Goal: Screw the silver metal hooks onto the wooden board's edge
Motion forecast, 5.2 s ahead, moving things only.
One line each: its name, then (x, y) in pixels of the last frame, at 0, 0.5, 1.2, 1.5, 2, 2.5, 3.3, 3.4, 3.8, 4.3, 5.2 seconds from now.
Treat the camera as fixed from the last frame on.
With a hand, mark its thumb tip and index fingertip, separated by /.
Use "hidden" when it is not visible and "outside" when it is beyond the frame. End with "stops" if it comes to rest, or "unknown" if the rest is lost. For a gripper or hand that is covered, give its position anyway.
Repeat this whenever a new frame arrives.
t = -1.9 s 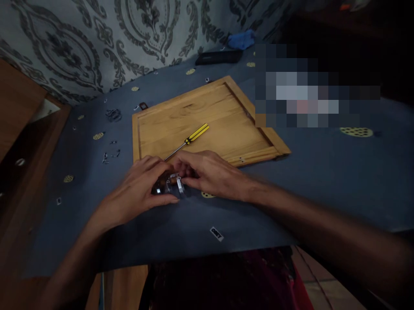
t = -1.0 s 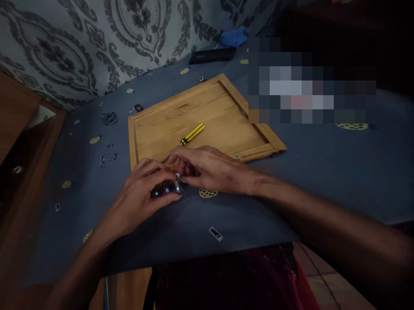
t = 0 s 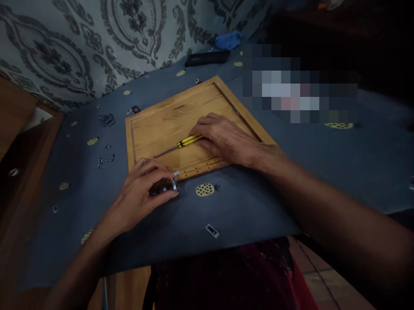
yellow and black screwdriver: (182, 144) (191, 129) (175, 148) (175, 149) (165, 156) (141, 159) (148, 157) (147, 158) (148, 155) (152, 160) (156, 158)
left hand: (176, 189)/(176, 179) (177, 190)/(175, 180) (177, 190)/(173, 180) (179, 191)/(174, 177) (184, 197)/(171, 179) (182, 193)/(173, 178) (140, 163)/(138, 145) (141, 158)/(133, 138) (159, 147)/(145, 146) (146, 150)/(132, 129) (159, 151)/(139, 127)
right hand: (197, 140)/(191, 140) (195, 100)/(212, 114) (176, 125)/(196, 134) (175, 127)/(197, 136) (166, 140)/(191, 143) (136, 156)/(141, 153) (137, 170)/(152, 161) (139, 171)/(152, 163) (141, 171)/(158, 164) (171, 179)/(159, 157) (170, 195)/(154, 159)

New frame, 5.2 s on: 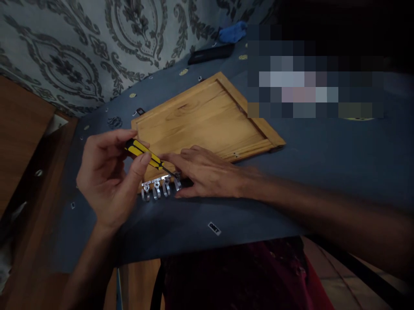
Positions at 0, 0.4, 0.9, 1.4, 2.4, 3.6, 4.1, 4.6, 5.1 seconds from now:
yellow and black screwdriver: (153, 159) (147, 158) (150, 160) (152, 158) (153, 166) (147, 164) (147, 166) (140, 163) (148, 165)
left hand: (157, 152)/(137, 132) (147, 148)/(121, 126) (147, 153)/(129, 131) (145, 154)/(134, 131) (150, 164)/(152, 140) (151, 163)/(142, 134) (154, 163)/(142, 137) (145, 158)/(131, 129) (152, 160)/(146, 136)
right hand: (173, 194)/(157, 160) (173, 194)/(158, 159) (173, 194)/(156, 159) (173, 194)/(156, 160) (173, 194)/(168, 170) (175, 198)/(176, 179) stops

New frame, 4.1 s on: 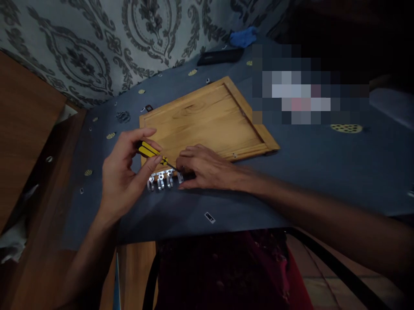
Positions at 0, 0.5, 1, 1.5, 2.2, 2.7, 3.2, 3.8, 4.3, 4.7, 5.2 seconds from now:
left hand: (165, 156)/(157, 133) (158, 151)/(150, 126) (163, 154)/(161, 133) (167, 152)/(163, 137) (169, 153)/(163, 130) (163, 152)/(155, 128) (163, 152)/(158, 132) (164, 151)/(163, 136) (169, 149)/(163, 133) (163, 150)/(151, 123) (162, 152)/(151, 127)

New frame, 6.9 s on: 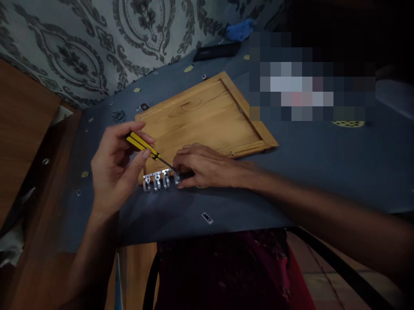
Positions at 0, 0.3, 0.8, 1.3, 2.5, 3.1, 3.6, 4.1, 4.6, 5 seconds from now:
yellow and black screwdriver: (151, 152) (148, 153) (152, 155) (154, 155) (157, 158) (152, 158) (151, 158) (153, 158) stops
left hand: (154, 151)/(146, 124) (153, 151)/(142, 125) (155, 153)/(149, 129) (158, 155)/(153, 129) (163, 158)/(157, 137) (152, 158)/(145, 133) (155, 153)/(143, 132) (156, 153)/(147, 135) (160, 156)/(153, 137) (161, 155)/(154, 135)
right hand: (178, 187)/(177, 173) (178, 187)/(177, 173) (178, 187)/(178, 174) (178, 187)/(178, 174) (177, 186)/(176, 172) (178, 185)/(167, 162) (179, 184)/(166, 160) (178, 184)/(166, 161) (178, 185)/(168, 162) (179, 185)/(168, 164)

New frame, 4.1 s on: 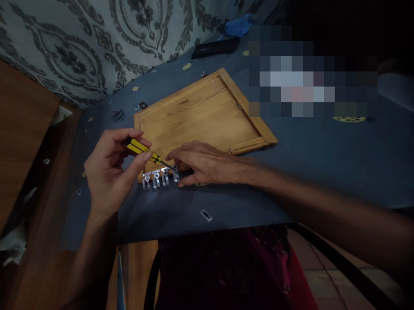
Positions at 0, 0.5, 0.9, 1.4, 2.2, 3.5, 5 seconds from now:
left hand: (154, 151)/(144, 132) (158, 154)/(151, 134) (159, 153)/(151, 132) (155, 150)/(151, 130) (143, 150)/(130, 127) (156, 153)/(151, 134) (160, 149)/(152, 133)
right hand: (177, 182)/(165, 159) (178, 183)/(167, 161) (178, 183)/(168, 162) (179, 183)/(168, 164) (178, 183)/(167, 164) (178, 183)/(170, 166) (179, 185)/(172, 169)

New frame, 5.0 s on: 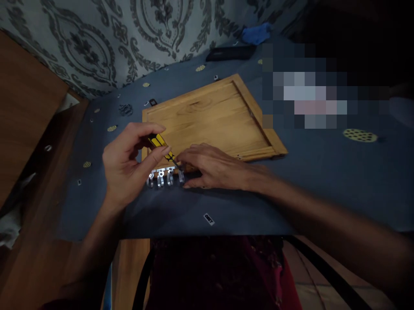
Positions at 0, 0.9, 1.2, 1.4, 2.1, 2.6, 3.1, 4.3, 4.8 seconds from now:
yellow and black screwdriver: (166, 152) (150, 152) (154, 152) (155, 154) (157, 155) (161, 157) (164, 154) (169, 157) (168, 158)
left hand: (173, 148)/(168, 131) (151, 146)/(138, 123) (154, 147)/(145, 125) (157, 150)/(147, 128) (159, 149)/(151, 133) (162, 151)/(161, 136) (165, 152)/(168, 133) (172, 149)/(174, 138) (171, 152)/(168, 140)

